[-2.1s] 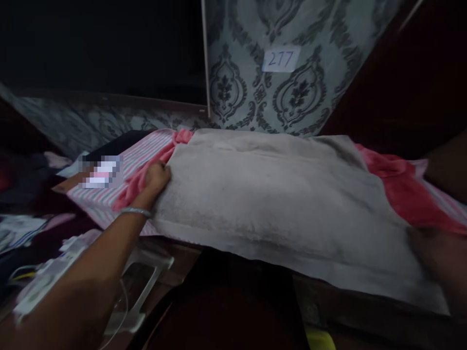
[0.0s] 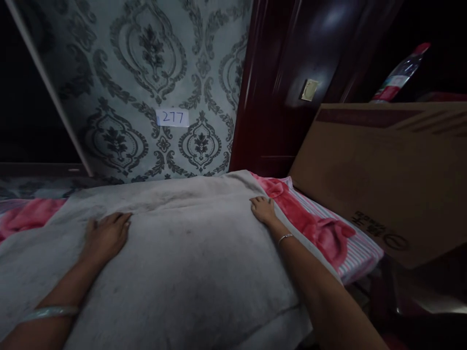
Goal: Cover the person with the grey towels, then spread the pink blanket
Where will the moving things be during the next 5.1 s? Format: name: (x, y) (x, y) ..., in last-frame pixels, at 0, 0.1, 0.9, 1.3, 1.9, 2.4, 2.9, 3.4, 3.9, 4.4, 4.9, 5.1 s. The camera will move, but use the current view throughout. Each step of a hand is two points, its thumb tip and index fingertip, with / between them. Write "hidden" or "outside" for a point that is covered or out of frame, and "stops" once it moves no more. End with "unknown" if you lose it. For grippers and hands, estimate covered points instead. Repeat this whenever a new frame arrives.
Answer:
grey towel: (186, 267) (187, 270) (190, 271) (190, 274) (188, 267) (186, 273) (185, 273) (173, 269) (173, 261) (178, 259) (173, 260) (172, 261)
left hand: (126, 221)/(131, 214) (125, 220)/(124, 218) (120, 216)/(105, 223) (173, 212)/(167, 216) (167, 224)/(167, 210) outside/(83, 336) outside outside/(135, 326) (219, 307)/(230, 291) (266, 286)/(273, 276) (250, 261)/(248, 244) (249, 259)/(246, 241)
right hand: (252, 204)/(250, 201) (256, 204)/(254, 202) (258, 200)/(258, 201) (215, 208)/(214, 208) (222, 212)/(220, 204) (285, 284)/(272, 261) (300, 295)/(279, 273) (316, 274)/(292, 248) (319, 281)/(295, 251) (281, 254)/(265, 246) (257, 219)/(249, 211) (244, 216)/(236, 209)

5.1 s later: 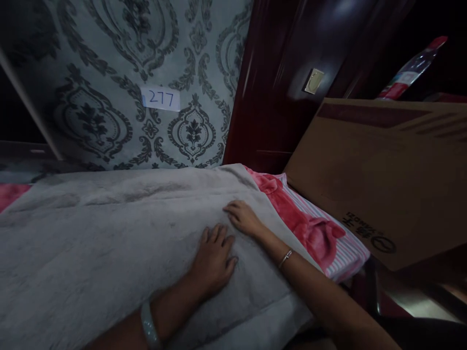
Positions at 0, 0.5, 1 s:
grey towel: (153, 258) (159, 270) (171, 263)
left hand: (236, 258)/(235, 238) (233, 253)/(232, 232) (104, 226)/(104, 211)
right hand: (235, 212)/(227, 204) (239, 204)/(235, 196) (239, 207)/(236, 200)

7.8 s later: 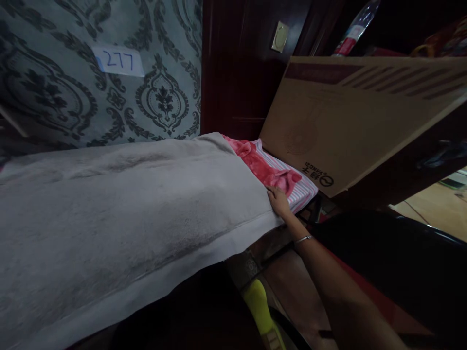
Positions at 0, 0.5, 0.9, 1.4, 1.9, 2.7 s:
grey towel: (142, 214) (144, 222) (138, 226) (142, 227) (109, 252) (90, 245)
right hand: (268, 191)/(263, 186) (240, 194)/(236, 189) (176, 233)/(166, 221) (175, 234)/(165, 221) outside unknown

